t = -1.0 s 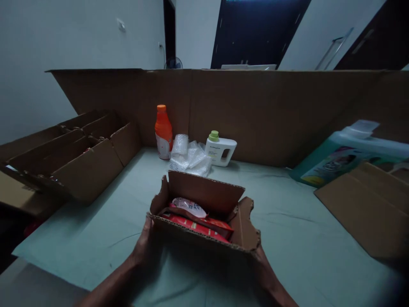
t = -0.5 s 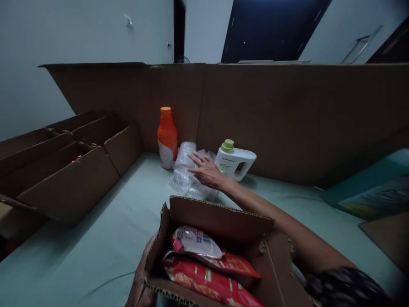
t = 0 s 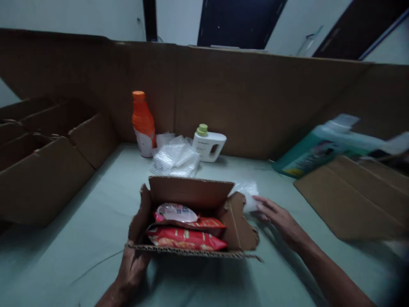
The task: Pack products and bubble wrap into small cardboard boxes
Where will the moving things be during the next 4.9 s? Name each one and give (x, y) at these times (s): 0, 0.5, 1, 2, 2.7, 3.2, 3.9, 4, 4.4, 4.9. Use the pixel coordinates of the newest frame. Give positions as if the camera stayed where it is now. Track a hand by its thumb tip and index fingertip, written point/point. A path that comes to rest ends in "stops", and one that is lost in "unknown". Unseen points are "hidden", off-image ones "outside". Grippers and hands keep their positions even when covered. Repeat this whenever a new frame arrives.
small open cardboard box with red packets: (190, 222) (189, 220) (192, 181) stops
strip of bubble wrap: (246, 194) (256, 217) (245, 213) (244, 222) (224, 292) outside (196, 292) (195, 289) (190, 291) (186, 279)
left hand: (152, 240)/(152, 219) (158, 239)/(153, 217) (160, 242)/(150, 216) (168, 208)/(159, 188) outside outside outside/(178, 269) outside/(178, 271) outside outside/(185, 297)
right hand: (259, 202)/(253, 196) (221, 246)/(215, 219) (248, 226)/(246, 216) (235, 212)/(231, 203) outside/(223, 296) outside/(200, 295) outside outside outside outside/(190, 302)

